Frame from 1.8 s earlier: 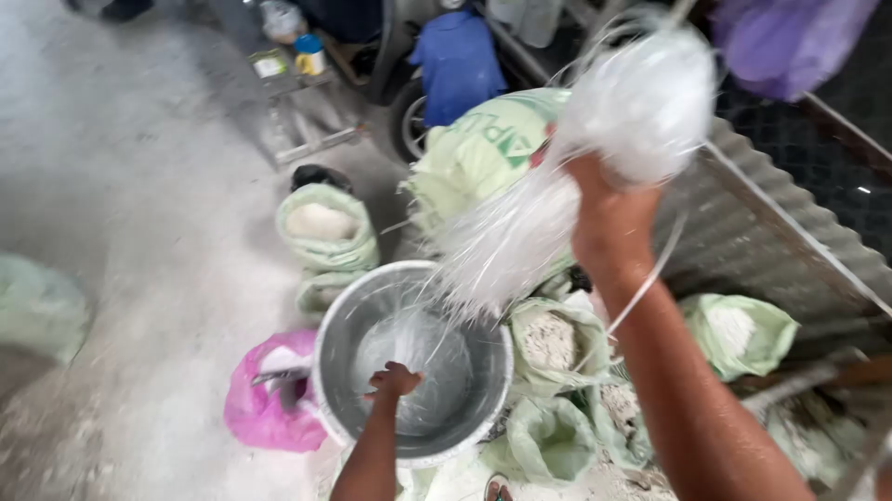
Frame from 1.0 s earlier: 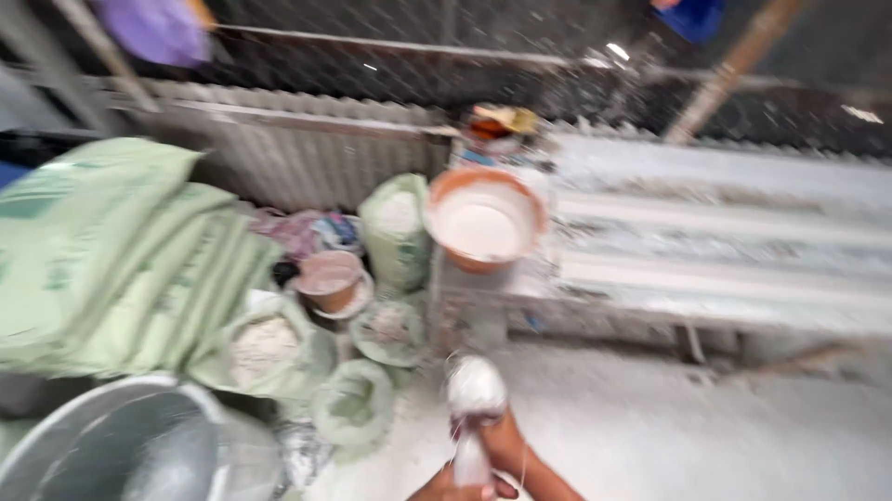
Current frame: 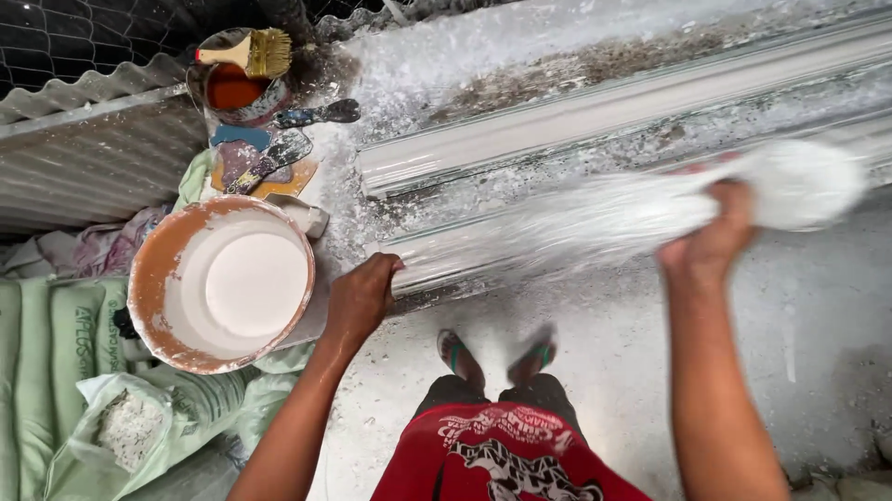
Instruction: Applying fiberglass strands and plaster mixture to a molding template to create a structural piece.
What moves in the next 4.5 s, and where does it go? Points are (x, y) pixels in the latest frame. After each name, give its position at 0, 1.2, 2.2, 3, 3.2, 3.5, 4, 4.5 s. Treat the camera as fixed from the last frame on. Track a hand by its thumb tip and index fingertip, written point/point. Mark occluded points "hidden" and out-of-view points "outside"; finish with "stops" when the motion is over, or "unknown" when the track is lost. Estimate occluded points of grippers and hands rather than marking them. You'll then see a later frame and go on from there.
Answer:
bundle of white fiberglass strands: (697, 199) (655, 240) (781, 147) (803, 133) (760, 156) (890, 119) outside outside
left hand: (392, 270)/(396, 264) (444, 268)/(440, 238) (443, 284)/(450, 267) (462, 266)/(425, 263) (633, 243)/(629, 242) (516, 249)/(507, 261) (589, 240)/(599, 236) (677, 249)/(692, 242)
right hand: (712, 196)/(725, 180) (665, 229)/(668, 198) (871, 111)/(835, 102) (836, 115)/(838, 95) (746, 165)/(755, 123) outside outside outside

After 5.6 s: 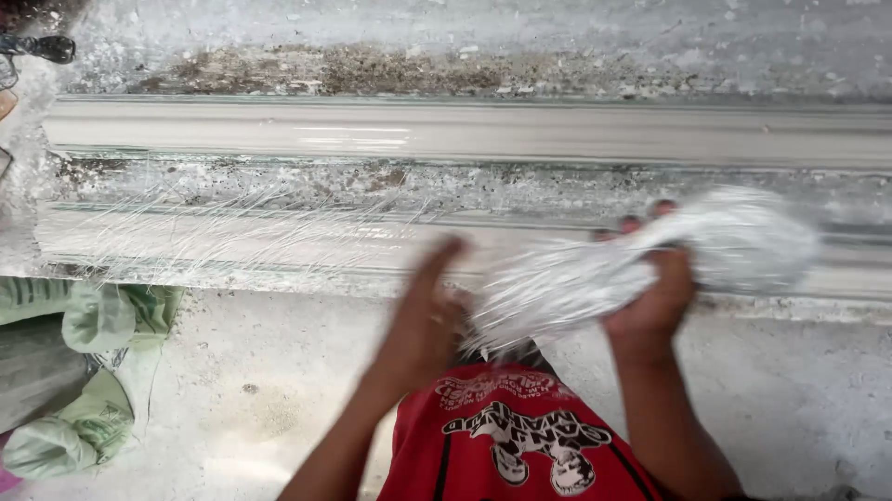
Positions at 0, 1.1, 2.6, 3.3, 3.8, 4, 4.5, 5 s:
bundle of white fiberglass strands: (648, 250) outside outside outside outside outside outside outside
left hand: (460, 293)/(452, 235) (463, 249)/(439, 235) (737, 326)/(730, 282) (744, 321)/(757, 334) outside/(872, 390) (713, 326)/(725, 325) outside outside
right hand: (649, 228)/(654, 219) outside outside outside outside outside outside outside

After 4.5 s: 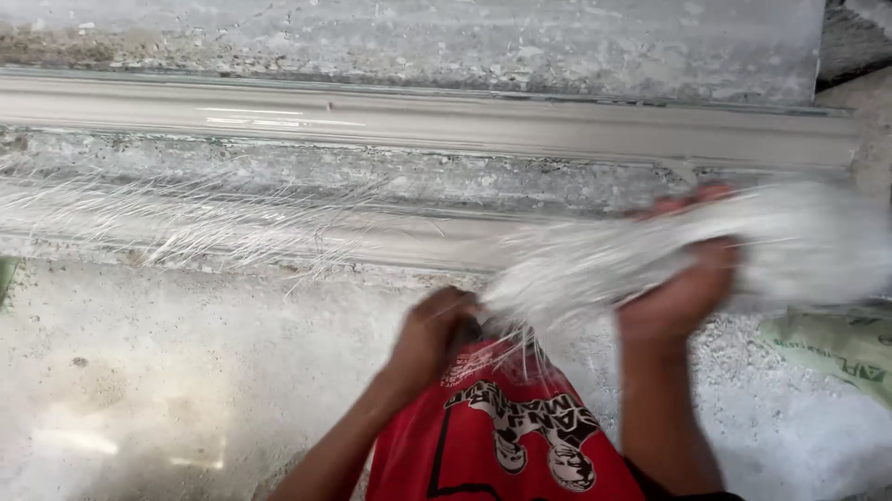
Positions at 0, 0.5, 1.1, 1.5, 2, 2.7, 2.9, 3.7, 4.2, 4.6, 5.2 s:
bundle of white fiberglass strands: (683, 239) (696, 255) (784, 280) outside outside outside (874, 267) outside outside outside outside
left hand: (469, 321)/(481, 312) (535, 322)/(551, 308) (616, 328)/(624, 312) (516, 264)/(491, 236) (484, 259)/(489, 247) (555, 278)/(521, 252) (718, 334)/(720, 331) (648, 272)/(650, 271) (749, 290)/(749, 290) (697, 264)/(671, 229) (631, 253)/(624, 247)
right hand: (689, 230)/(707, 196) (709, 250)/(715, 217) (795, 269)/(807, 244) outside outside outside (878, 240)/(870, 219) outside outside outside outside

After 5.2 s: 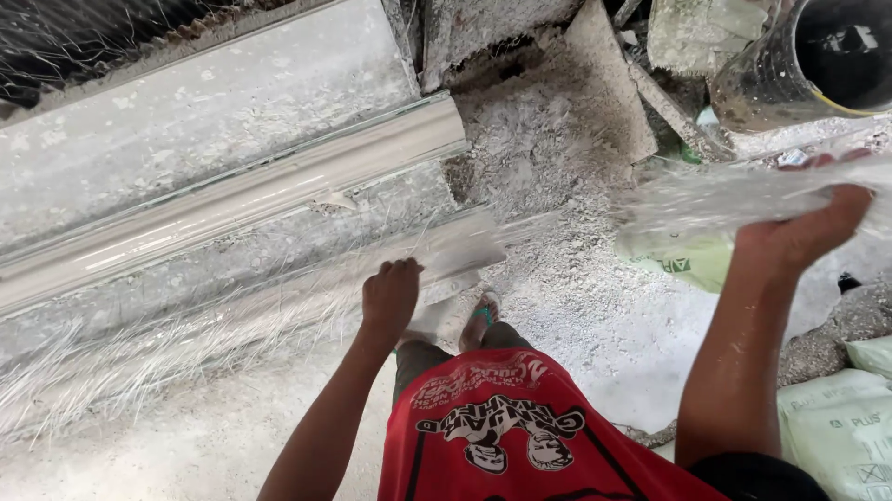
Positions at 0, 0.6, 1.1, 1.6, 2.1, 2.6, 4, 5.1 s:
bundle of white fiberglass strands: (780, 195) (678, 161) (487, 222) (456, 218) (182, 371) outside outside outside
left hand: (415, 274)/(410, 270) (346, 292)/(343, 288) (436, 310)/(435, 291) (200, 394)/(193, 395) (122, 465)/(78, 462) outside outside outside
right hand: (861, 184)/(869, 147) (695, 140)/(693, 125) (490, 196)/(475, 178) (476, 198)/(464, 150) (148, 352)/(144, 340) outside outside outside

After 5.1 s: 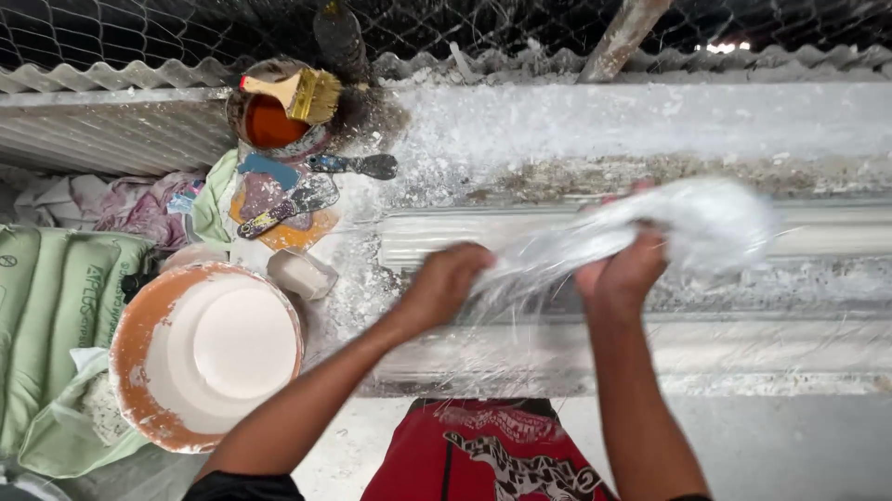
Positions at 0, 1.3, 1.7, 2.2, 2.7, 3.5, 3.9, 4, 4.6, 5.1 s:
bundle of white fiberglass strands: (634, 225) (711, 218) (815, 170) (770, 206) (801, 244) outside outside outside outside outside
left hand: (474, 269)/(490, 266) (466, 230)/(453, 193) (484, 248)/(492, 252) (586, 289)/(604, 286) (663, 282)/(629, 248) (662, 271)/(675, 273) (774, 291)/(770, 280) (763, 311)/(781, 314) (872, 339)/outside outside
right hand: (647, 215)/(639, 189) (702, 246)/(720, 226) (872, 157)/(874, 115) (756, 207)/(754, 184) (805, 230)/(789, 215) outside outside outside outside outside

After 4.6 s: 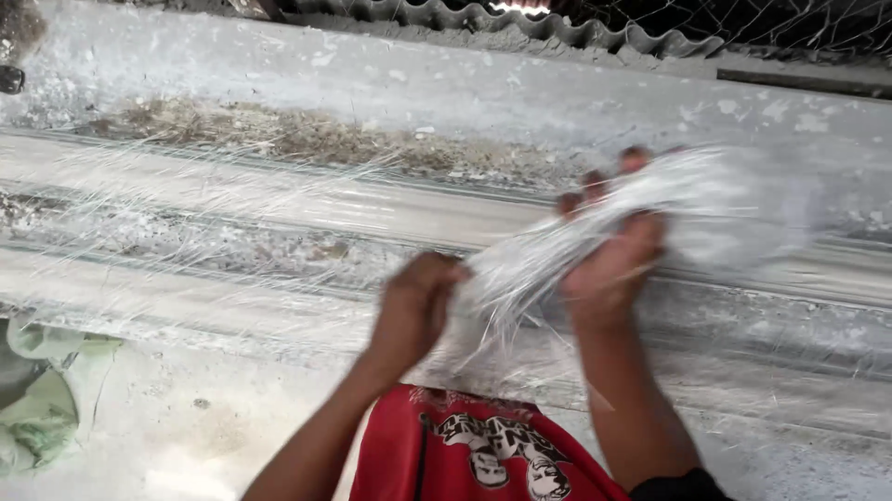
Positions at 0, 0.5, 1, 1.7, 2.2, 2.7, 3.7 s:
bundle of white fiberglass strands: (634, 202) (649, 219) (865, 232) (837, 231) outside outside outside
left hand: (453, 279)/(467, 278) (504, 274)/(512, 237) (464, 222)/(442, 201) (576, 263)/(564, 224) (452, 235)/(413, 231) (549, 240)/(534, 245) (824, 343)/(835, 345)
right hand: (648, 186)/(654, 155) (670, 204)/(675, 181) outside (882, 234)/(868, 206) outside outside outside

